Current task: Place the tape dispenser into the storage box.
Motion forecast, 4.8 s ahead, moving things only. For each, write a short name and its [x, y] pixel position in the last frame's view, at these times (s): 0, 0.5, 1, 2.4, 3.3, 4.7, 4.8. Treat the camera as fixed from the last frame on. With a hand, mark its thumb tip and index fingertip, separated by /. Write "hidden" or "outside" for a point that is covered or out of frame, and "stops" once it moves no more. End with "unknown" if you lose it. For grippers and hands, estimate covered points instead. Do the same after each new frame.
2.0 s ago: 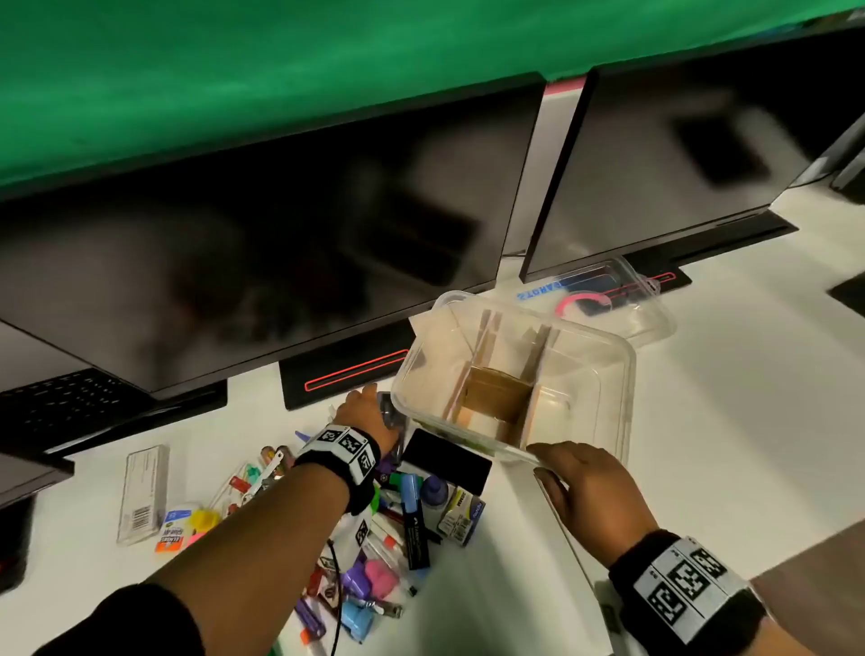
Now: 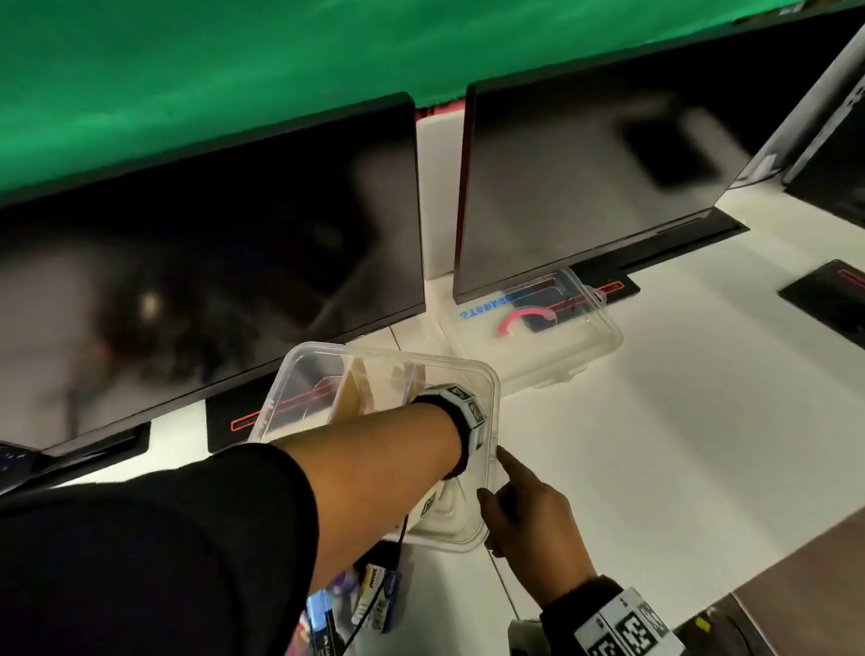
clear storage box with cardboard dividers: [385, 406] [388, 424] [407, 433] [370, 439] [360, 446] [349, 452] [351, 450]
black and silver stapler: hidden hidden [404, 489] [312, 509] stops
black and red rectangular dispenser: [381, 555] [381, 555] [381, 555] [333, 544] [417, 423] [329, 484] [329, 484]
No. 35 staples box: [36, 560] [36, 560] [36, 560] [36, 560] [36, 560] [47, 529] [44, 509]
right hand: [481, 490]/[484, 440] [489, 474]/[487, 434] [491, 469]/[495, 434] [358, 569]/[383, 526] [459, 406]/[467, 383] [322, 540]/[318, 531] [325, 538]/[322, 531]

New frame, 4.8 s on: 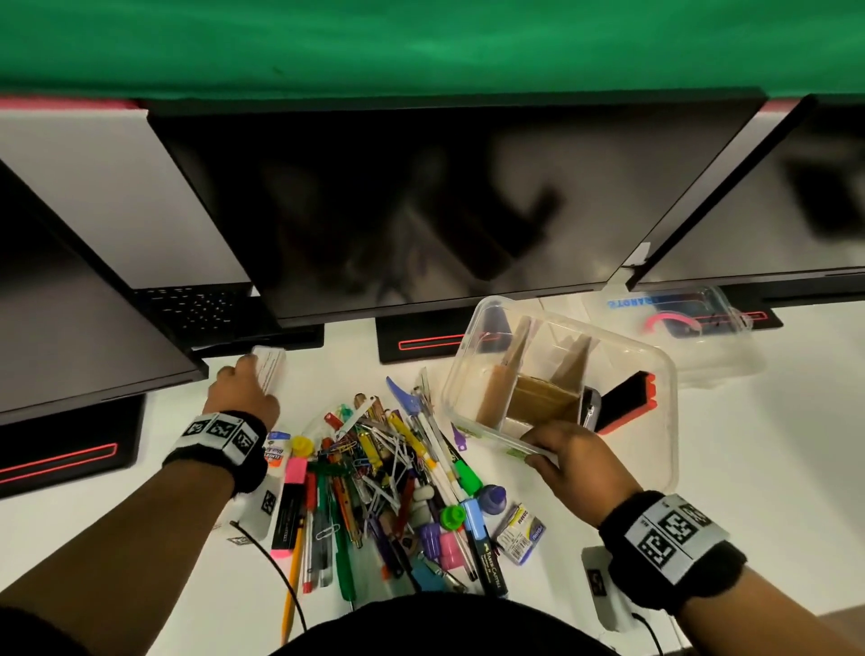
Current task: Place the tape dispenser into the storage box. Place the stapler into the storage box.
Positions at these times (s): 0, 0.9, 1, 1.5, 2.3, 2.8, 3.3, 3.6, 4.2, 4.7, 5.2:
No. 35 staples box: [266, 369] [597, 396] [640, 391] [615, 427] [611, 422] [618, 422] [626, 421] stops
small purple bottle: [492, 499] [492, 499] [492, 499] [492, 499] [492, 499] [492, 499] [495, 500] [575, 430] hidden hidden hidden
left hand: [266, 398]/[249, 358] [474, 418]/[471, 411] [464, 425]/[470, 415] [458, 416]/[466, 417] [463, 419]/[469, 416] [463, 418]/[469, 416] [463, 418]/[467, 417] [463, 418]/[469, 415] [463, 418]/[468, 416] [461, 414]/[466, 414] [334, 421]/[359, 418]
right hand: [527, 456]/[520, 450] [617, 411]/[621, 375] [660, 402]/[675, 378] [608, 423]/[625, 410] [625, 419]/[625, 399] [601, 411]/[611, 394] [507, 497]/[502, 494] [606, 439]/[590, 434] [612, 437]/[610, 428] [547, 455]/[548, 443] [549, 445]/[534, 433]

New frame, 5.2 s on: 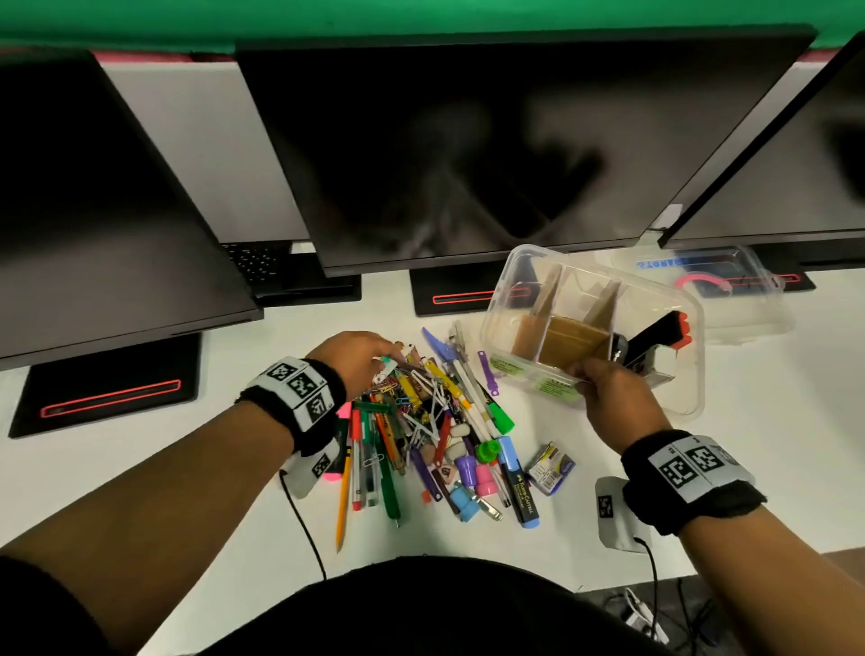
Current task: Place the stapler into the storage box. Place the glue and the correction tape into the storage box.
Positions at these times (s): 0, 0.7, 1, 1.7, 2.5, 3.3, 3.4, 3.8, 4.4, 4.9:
clear storage box with cardboard dividers: [591, 334] [595, 336] [596, 334] [608, 331] [602, 329] [603, 330] [604, 329] [604, 329] [598, 329] [591, 328]
white glue bottle with orange cap: hidden [323, 391] [325, 381] [514, 359] [631, 359] [615, 390] [613, 394] [613, 394] hidden hidden
small blue and yellow box: [550, 468] [550, 468] [550, 468] [550, 468] [550, 468] [550, 468] [547, 470] [543, 472] [648, 325] [636, 318]
left hand: [382, 358]/[403, 357] [329, 413]/[308, 384] [317, 396]/[308, 381] [501, 333]/[516, 330] [521, 351]/[526, 355] stops
right hand: [584, 383]/[569, 373] [576, 384]/[571, 375] [575, 383]/[568, 377] [555, 393]/[559, 363] [625, 363]/[634, 355] [572, 414]/[558, 419] [566, 451]/[537, 442] [563, 467]/[543, 446] [646, 337]/[653, 319] [626, 311]/[626, 304]

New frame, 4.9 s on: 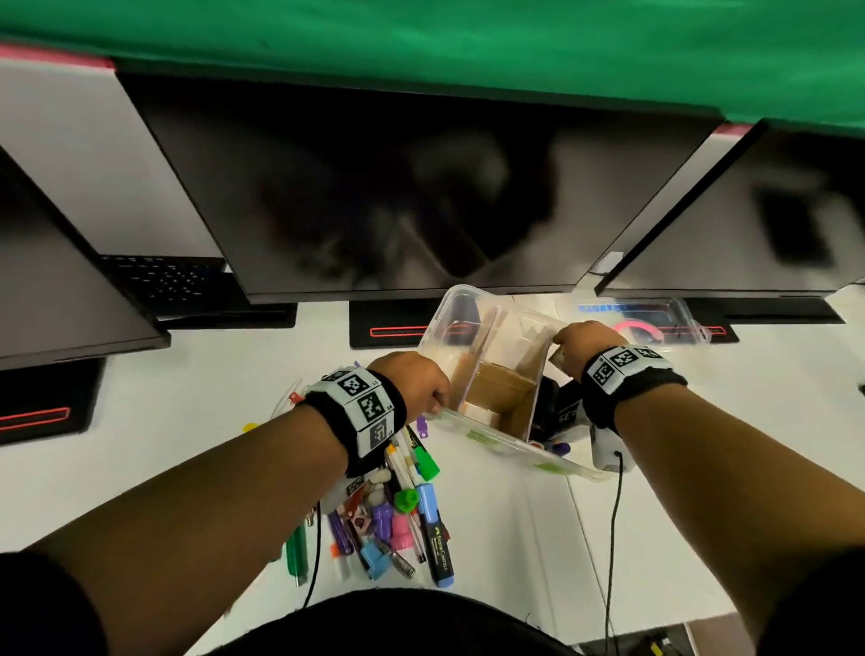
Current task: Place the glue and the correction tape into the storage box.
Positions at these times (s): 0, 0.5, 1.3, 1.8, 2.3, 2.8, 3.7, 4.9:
blue plastic correction tape: [367, 384] [367, 384] [367, 384] [367, 384] [367, 384] [374, 388] [432, 377] [546, 405]
left hand: [438, 404]/[446, 404] [439, 405]/[446, 403] [432, 400]/[447, 400] [329, 389]/[367, 384] [261, 413]/[267, 409] [357, 385]/[371, 372] [416, 388]/[425, 385] [423, 391]/[432, 389]
right hand: [554, 359]/[557, 351] [568, 356]/[568, 345] [522, 339]/[535, 338] [469, 431]/[465, 417] [469, 428]/[469, 424] [465, 425]/[461, 420] [441, 406]/[464, 354] [547, 386]/[552, 385]

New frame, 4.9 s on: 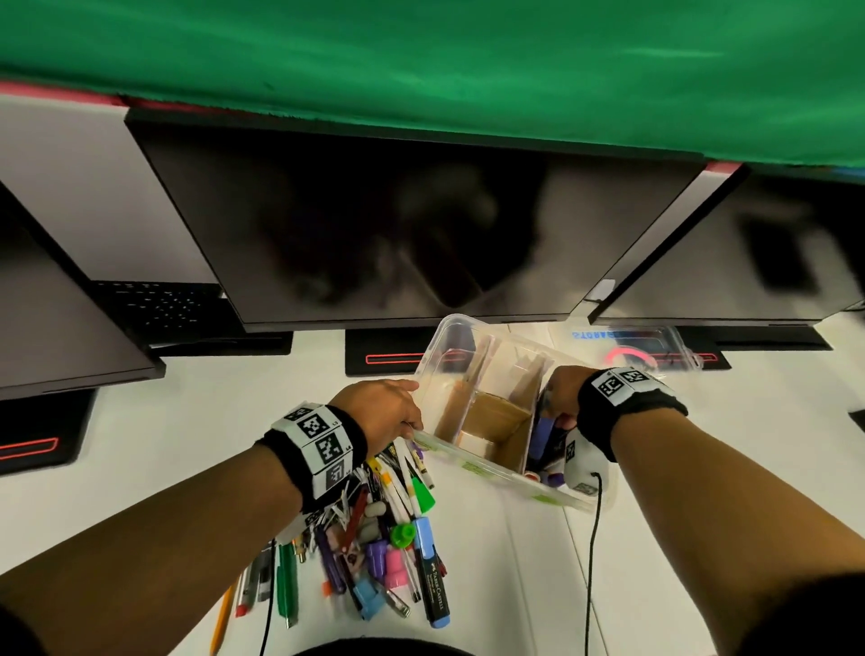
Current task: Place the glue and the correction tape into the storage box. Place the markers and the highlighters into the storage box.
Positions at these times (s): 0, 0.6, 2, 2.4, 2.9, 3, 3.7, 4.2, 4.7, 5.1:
blue plastic correction tape: [542, 436] [540, 421] [545, 406] [542, 414] [531, 427] stops
bunch of blue and green highlighters: [431, 572] [431, 572] [431, 572] [431, 572] [431, 572] [431, 581] [415, 477] [398, 469] [394, 462] [392, 444]
pink highlighter and green pen bunch: [206, 566] [206, 566] [206, 566] [206, 566] [206, 566] [206, 566] [232, 494] [256, 501] [274, 489] [252, 454]
left hand: [418, 422]/[427, 420] [418, 422]/[427, 418] [415, 424]/[424, 421] [415, 424]/[426, 419] [261, 467]/[279, 461] [245, 485]/[246, 474] [248, 502]/[237, 498] [278, 507]/[259, 489] [272, 510]/[258, 465] [259, 468]/[254, 440]
right hand: [542, 416]/[547, 415] [546, 399]/[552, 399] [556, 417]/[556, 409] [544, 392]/[544, 391] [407, 489]/[412, 486] [419, 516]/[424, 504] [422, 496]/[430, 479] [386, 486]/[412, 459] [394, 488]/[399, 472] [375, 476]/[385, 473]

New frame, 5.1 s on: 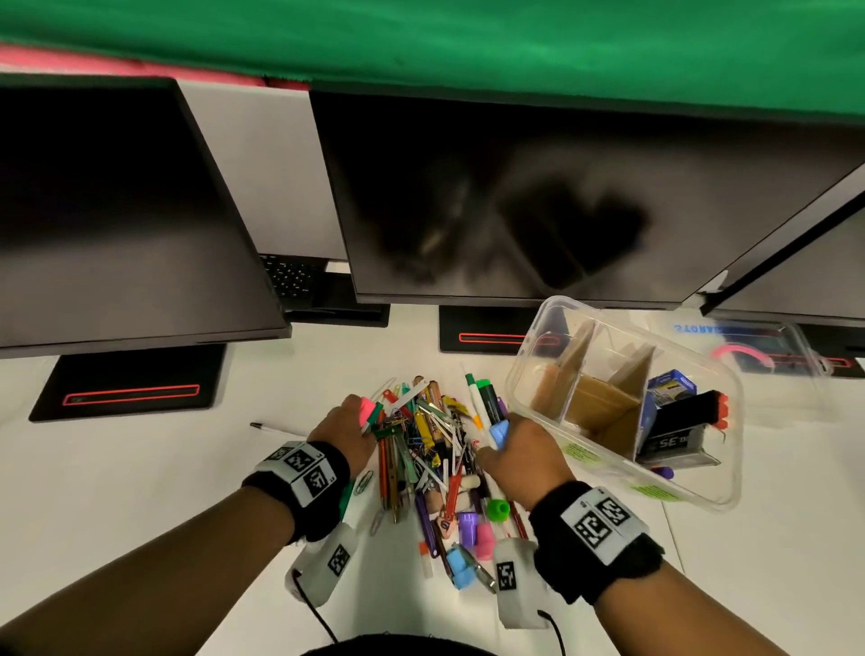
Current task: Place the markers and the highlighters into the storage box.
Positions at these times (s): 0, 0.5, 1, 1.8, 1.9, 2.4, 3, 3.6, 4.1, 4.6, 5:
bunch of blue and green highlighters: [493, 419] [559, 350] [548, 343] [531, 395] stops
pink highlighter and green pen bunch: [368, 414] [390, 399] [434, 369] [558, 322] [553, 329] [522, 383] stops
bunch of orange pens and pencils: hidden hidden hidden [394, 480] [394, 480] [394, 480] [394, 480] [386, 462] [386, 430] [377, 408] [381, 409]
bunch of white pens: hidden [492, 416] [492, 416] [492, 416] [492, 416] [492, 416] [492, 416] [476, 427] [473, 423] [463, 413] [471, 391]
left hand: [368, 429]/[362, 403] [394, 410]/[387, 382] [439, 383]/[438, 364] [574, 343]/[551, 332] [561, 349]/[545, 337] [560, 346]/[551, 334] [375, 425]/[373, 421] [399, 459]/[376, 450] [398, 456]/[373, 447] [379, 422]/[376, 426] [392, 413]/[396, 418]
right hand: [482, 447]/[492, 444] [544, 363]/[544, 353] [524, 347]/[545, 333] [592, 462]/[584, 456] [588, 465]/[581, 460] [584, 466]/[577, 458] [504, 469]/[501, 440] [466, 471]/[487, 444] [470, 453]/[491, 437] [468, 445]/[463, 446] [459, 406]/[454, 404]

